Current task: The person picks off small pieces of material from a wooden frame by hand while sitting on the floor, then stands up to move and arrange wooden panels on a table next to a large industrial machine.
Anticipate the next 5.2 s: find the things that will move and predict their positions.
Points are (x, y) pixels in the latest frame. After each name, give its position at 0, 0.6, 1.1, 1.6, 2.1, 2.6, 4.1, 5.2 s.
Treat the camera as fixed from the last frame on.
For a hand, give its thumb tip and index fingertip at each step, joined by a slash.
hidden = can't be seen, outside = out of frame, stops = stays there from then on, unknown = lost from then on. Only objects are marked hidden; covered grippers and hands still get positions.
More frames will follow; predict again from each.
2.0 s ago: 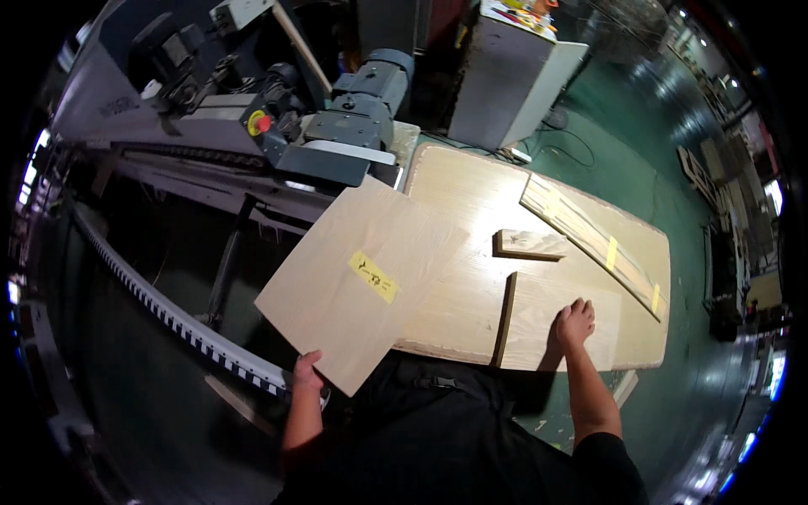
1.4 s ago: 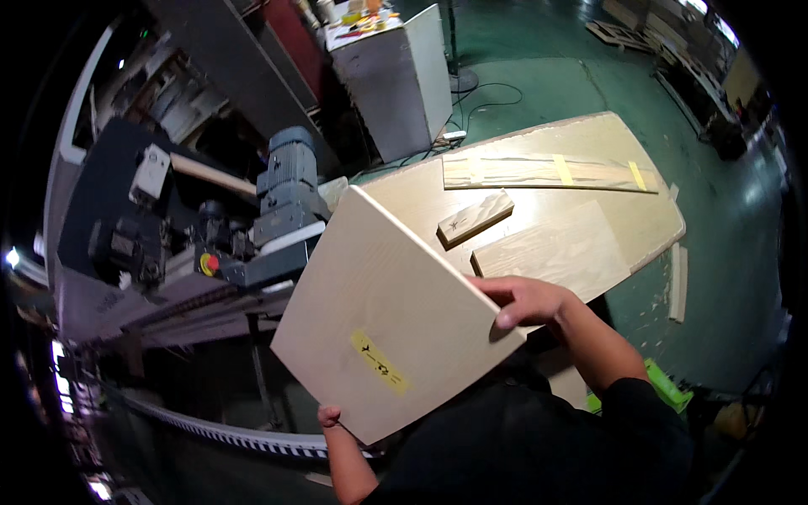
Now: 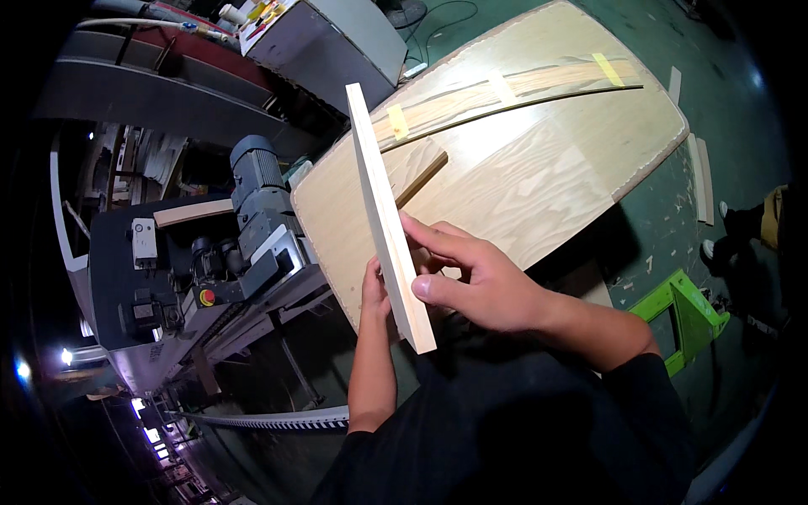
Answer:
wooden panel with yellow label: (386, 221) (373, 211) (373, 211) (366, 230) (448, 217) (511, 209) (628, 102) (628, 102)
wooden panel with yellow label: (205, 369) (205, 369) (205, 369) (205, 369) (205, 369) (205, 369) (205, 369) (232, 361)
left hand: (382, 254)/(400, 240) (374, 254)/(392, 245) (374, 280)/(391, 279) (355, 305)/(369, 301) (376, 279)/(357, 273) (435, 266)/(414, 253) (302, 377)/(312, 368) (333, 378)/(342, 361)
right hand: (423, 287)/(401, 220) (386, 249)/(372, 192) (365, 137)/(356, 130) (393, 116)/(375, 140) (523, 185)/(538, 194) (591, 195)/(603, 185) (444, 279)/(440, 270) (434, 291)/(435, 284)

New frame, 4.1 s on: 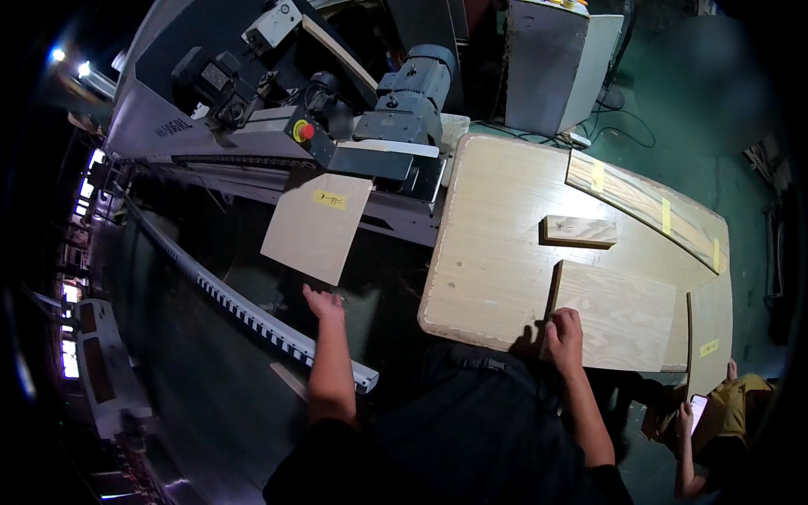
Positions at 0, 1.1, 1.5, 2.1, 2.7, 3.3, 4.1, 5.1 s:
wooden panel with yellow label: (317, 225) (395, 256) (460, 279) (573, 255) (633, 274) (632, 295) (603, 290) (752, 327)
short narrow wooden block: hidden hidden (575, 232) (575, 232) (575, 232) hidden hidden (548, 225)
left hand: (307, 285)/(319, 283) (343, 313)/(360, 303) (367, 339)/(389, 330) (396, 297)/(419, 295) (419, 274)/(437, 274) (477, 251)/(484, 254) (515, 268)/(520, 271) (524, 232)/(523, 203)
right hand: (551, 327)/(553, 318) (536, 329)/(537, 323) (486, 304)/(486, 277) (491, 361)/(497, 318) (548, 315)/(545, 293) (597, 339)/(592, 329) (624, 361)/(621, 353) (565, 365)/(564, 361)

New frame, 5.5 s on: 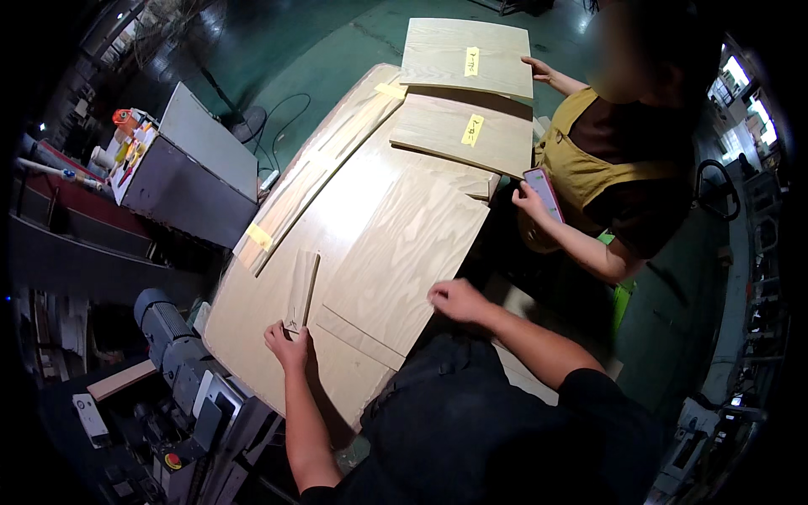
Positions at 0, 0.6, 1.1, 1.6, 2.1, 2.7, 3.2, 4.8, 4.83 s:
short narrow wooden block: (300, 294) (295, 305) (297, 306) (300, 302) (306, 301) (309, 298) (363, 309) hidden hidden
short narrow wooden block: (465, 183) (461, 180) (469, 182) (468, 174) (454, 181) (382, 264) (372, 321) (341, 402) (340, 402)
left hand: (302, 331)/(280, 322) (294, 340)/(279, 338) (289, 341)/(296, 341) (302, 340)/(283, 332) (296, 341)/(284, 333) (281, 331)/(276, 325) (315, 343)/(320, 338) (304, 414)/(309, 413) (303, 414)/(307, 414)
right hand: (434, 294)/(434, 294) (485, 199)/(487, 179) (502, 205)/(500, 183) (499, 192)/(501, 174) (499, 199)/(488, 179) (428, 262)/(423, 240) (412, 289)/(407, 267) (374, 402)/(357, 376) (374, 402)/(357, 377)

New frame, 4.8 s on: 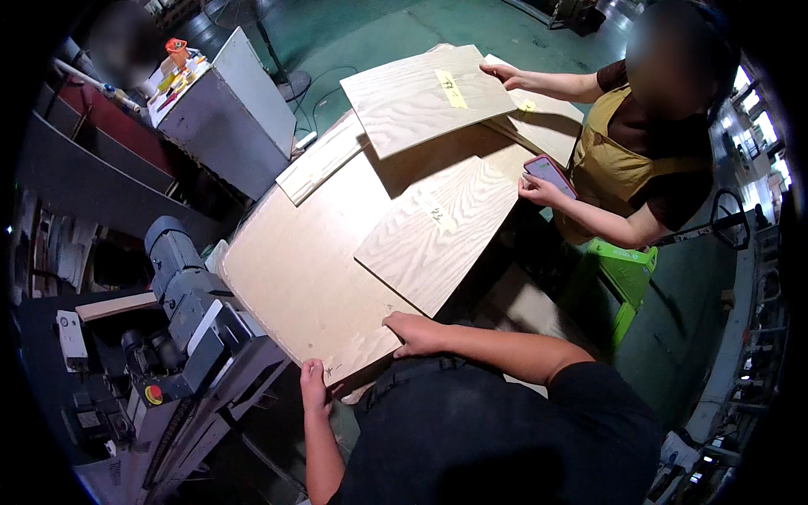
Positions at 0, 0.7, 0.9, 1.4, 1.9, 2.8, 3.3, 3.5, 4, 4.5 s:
short narrow wooden block: (360, 351) (355, 343) (357, 344) (358, 342) (360, 340) (360, 341) (358, 350) (348, 360) (349, 369) (345, 367)
left hand: (316, 361)/(321, 361) (347, 375)/(328, 341) (343, 373)/(331, 342) (340, 371)/(332, 344) (342, 370)/(333, 345) (343, 371)/(334, 345) (345, 378)/(333, 353) (341, 390)/(325, 366) stops
right hand: (398, 354)/(384, 324) (391, 332)/(380, 318) (392, 332)/(380, 318) (391, 331)/(382, 321) (390, 330)/(382, 320) (390, 330)/(381, 319) (387, 336)/(376, 324) (373, 347)/(359, 334) (368, 353)/(355, 343) (368, 352)/(354, 340)

